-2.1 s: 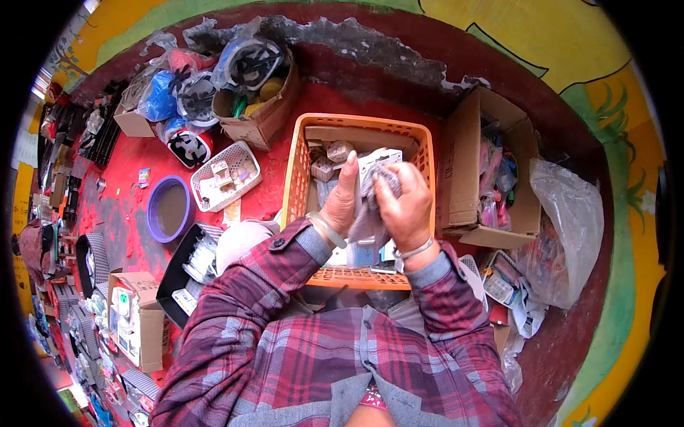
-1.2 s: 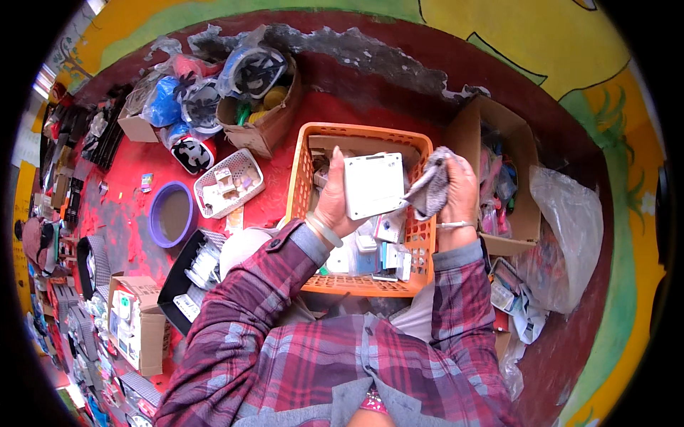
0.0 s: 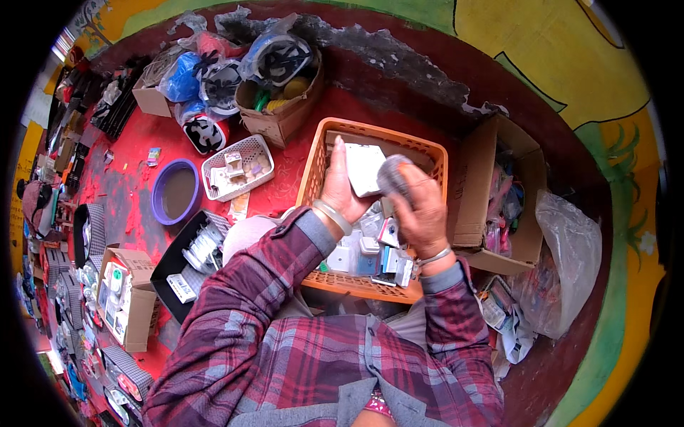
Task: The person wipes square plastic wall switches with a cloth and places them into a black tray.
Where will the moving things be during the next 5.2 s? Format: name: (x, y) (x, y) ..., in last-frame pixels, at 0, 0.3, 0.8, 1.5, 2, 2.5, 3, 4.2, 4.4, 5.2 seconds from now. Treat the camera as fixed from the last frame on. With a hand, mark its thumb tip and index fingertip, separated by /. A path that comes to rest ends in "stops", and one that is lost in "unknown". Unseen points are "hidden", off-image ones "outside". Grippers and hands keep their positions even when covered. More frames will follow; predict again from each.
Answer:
white square wall switch: (364, 169) (372, 172) (408, 161) (391, 168) (386, 190) (396, 181) (392, 199) (388, 183) (399, 201) (397, 200)
grey cloth: (394, 176) (393, 184) (411, 208) (442, 174) (397, 164) (452, 177) (414, 178) (418, 182) (425, 180) (424, 179)
left hand: (334, 138)/(372, 143) (349, 143)/(387, 153) (376, 155)/(396, 154) (368, 147)/(397, 147) (383, 168)/(404, 165) (370, 152)/(401, 162) (383, 167)/(402, 174) (367, 150)/(392, 164) (383, 163)/(401, 179) (379, 160)/(399, 176)
right hand: (394, 197)/(402, 167) (386, 202)/(396, 168) (435, 174)/(424, 162) (449, 180)/(469, 147) (403, 189)/(407, 160) (469, 169)/(461, 152) (415, 177)/(417, 162) (428, 176)/(410, 166) (441, 172)/(418, 166) (438, 175)/(416, 168)

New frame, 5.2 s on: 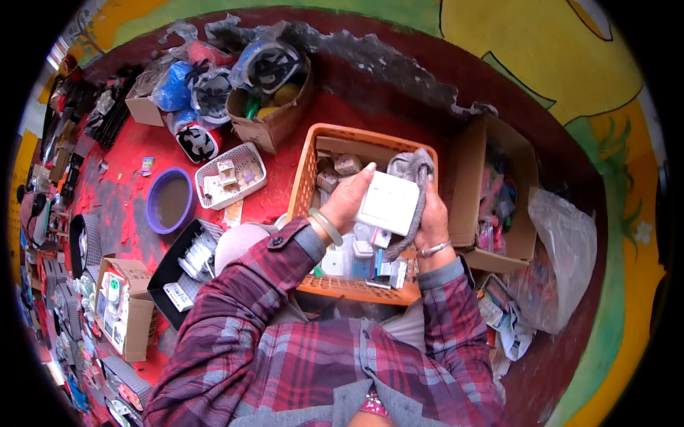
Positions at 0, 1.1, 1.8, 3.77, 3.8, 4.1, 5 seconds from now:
white square wall switch: (388, 203) (389, 178) (382, 180) (368, 182) (371, 182) (344, 160) (191, 303)
grey cloth: (415, 181) (432, 200) (408, 217) (391, 194) (410, 190) (412, 204) (414, 258)
left hand: (369, 164)/(389, 179) (363, 148)/(389, 161) (355, 152)/(372, 160) (354, 162)/(387, 158) (352, 160)/(388, 157) (315, 137)/(358, 135) (177, 301)/(180, 295)
right hand: (428, 177)/(406, 171) (446, 174)/(421, 163) (416, 186)/(403, 173) (406, 189)/(410, 162) (417, 182)/(416, 162) (437, 182)/(423, 177) (427, 237)/(414, 234)

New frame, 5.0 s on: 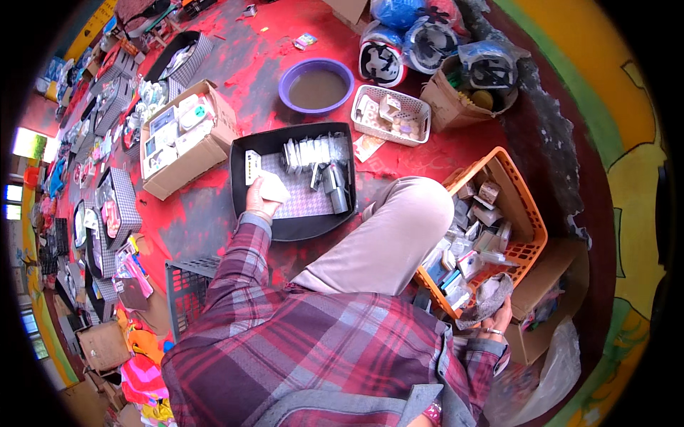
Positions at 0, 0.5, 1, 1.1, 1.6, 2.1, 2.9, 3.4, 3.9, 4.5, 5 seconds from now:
white square wall switch: (274, 188) (298, 188) (312, 189) (312, 188) (316, 183) (307, 181) (298, 183) (320, 173) (335, 164) stops
grey cloth: (486, 299) (482, 302) (478, 305) (478, 304) (475, 303) (482, 295) (477, 291) (478, 299) (477, 302) (545, 302) (547, 311)
left hand: (262, 176)/(267, 172) (302, 186)/(298, 178) (317, 188)/(309, 178) (318, 186)/(308, 175) (322, 188)/(310, 182) (310, 190)/(304, 184) (235, 183)/(237, 183) (316, 187)/(313, 184) (307, 191)/(299, 186) (329, 102)/(331, 99) (521, 205)/(519, 201)
right hand: (507, 292)/(499, 282) (496, 295)/(488, 289) (495, 298)/(485, 292) unknown

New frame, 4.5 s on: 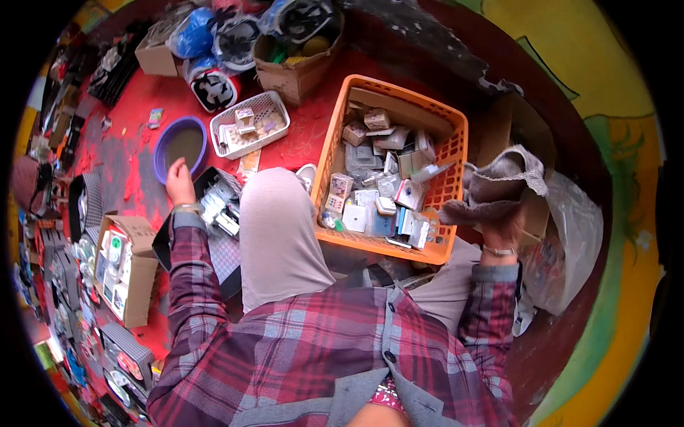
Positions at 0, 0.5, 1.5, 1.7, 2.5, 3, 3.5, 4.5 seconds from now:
grey cloth: (495, 187) (506, 192) (509, 211) (505, 205) (466, 153) (413, 153) (442, 158) (431, 168)
beige wall switch with grey back: (411, 163) (411, 163) (405, 168) (397, 159) (435, 146) (429, 157) (424, 166) (420, 165)
left hand: (183, 165)/(183, 160) (394, 114)/(393, 111) (397, 170)/(391, 162) (391, 161)/(388, 156) (418, 111)/(436, 126) (411, 134)/(425, 143) (410, 130)/(433, 145) (416, 130)/(436, 147)
right hand: (516, 195)/(499, 174) (531, 193)/(520, 174) (527, 216)/(519, 195) (527, 207)/(517, 187) (438, 156)/(448, 133) (410, 168)/(426, 130) (461, 137)/(446, 142) (455, 137)/(438, 141)

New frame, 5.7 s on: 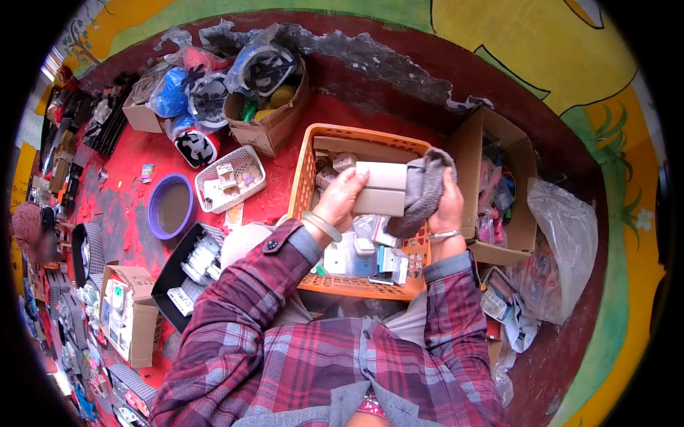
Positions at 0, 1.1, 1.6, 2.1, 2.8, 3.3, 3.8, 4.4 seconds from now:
grey cloth: (423, 192) (401, 203) (407, 189) (403, 191) (412, 189) (413, 210) (423, 196) (402, 169)
beige wall switch with grey back: (381, 189) (396, 193) (382, 173) (380, 178) (392, 210) (400, 188) (373, 172) (378, 200)
left hand: (365, 169)/(378, 172) (387, 205)/(393, 187) (391, 200)/(354, 138) (381, 199)/(357, 151) (376, 230)/(393, 174) (378, 196)/(380, 170) (354, 165)/(360, 157) (372, 181)/(383, 172)
right hand: (448, 168)/(431, 161) (421, 171)/(405, 171) (410, 183)/(412, 170) (405, 187)/(402, 170) (409, 189)/(403, 175) (421, 180)/(420, 172) (440, 176)/(436, 164) (397, 193)/(401, 163)

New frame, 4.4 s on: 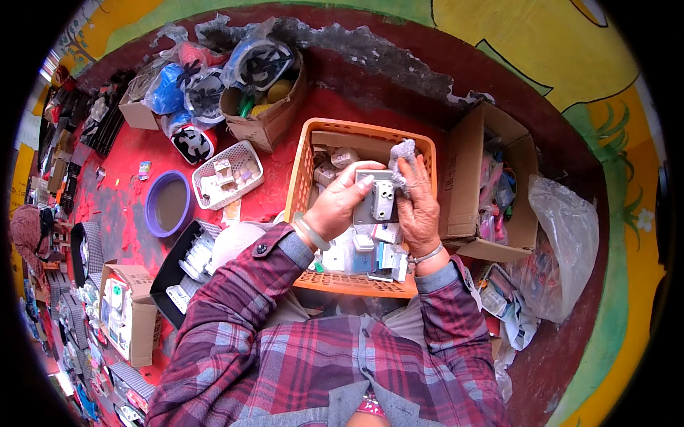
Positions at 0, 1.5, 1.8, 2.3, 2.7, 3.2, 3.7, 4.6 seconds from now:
grey cloth: (403, 165) (439, 197) (370, 184) (402, 204) (383, 204) (370, 191) (392, 219) (419, 192)
beige wall switch with grey back: (377, 197) (377, 196) (359, 198) (380, 206) (370, 210) (367, 203) (351, 169) (364, 181)
left hand: (371, 178)/(383, 168) (358, 169)/(379, 169) (352, 173)/(369, 170) (360, 180)/(374, 182) (361, 177)/(377, 181) (355, 174)/(371, 172) (319, 153)/(339, 148) (334, 154)/(355, 154)
right hand: (397, 191)/(401, 160) (472, 180)/(457, 161) (368, 204)/(367, 179) (417, 170)/(409, 171) (379, 197)/(381, 184) (388, 198)/(379, 174) (396, 207)/(387, 193) (452, 171)/(440, 155)

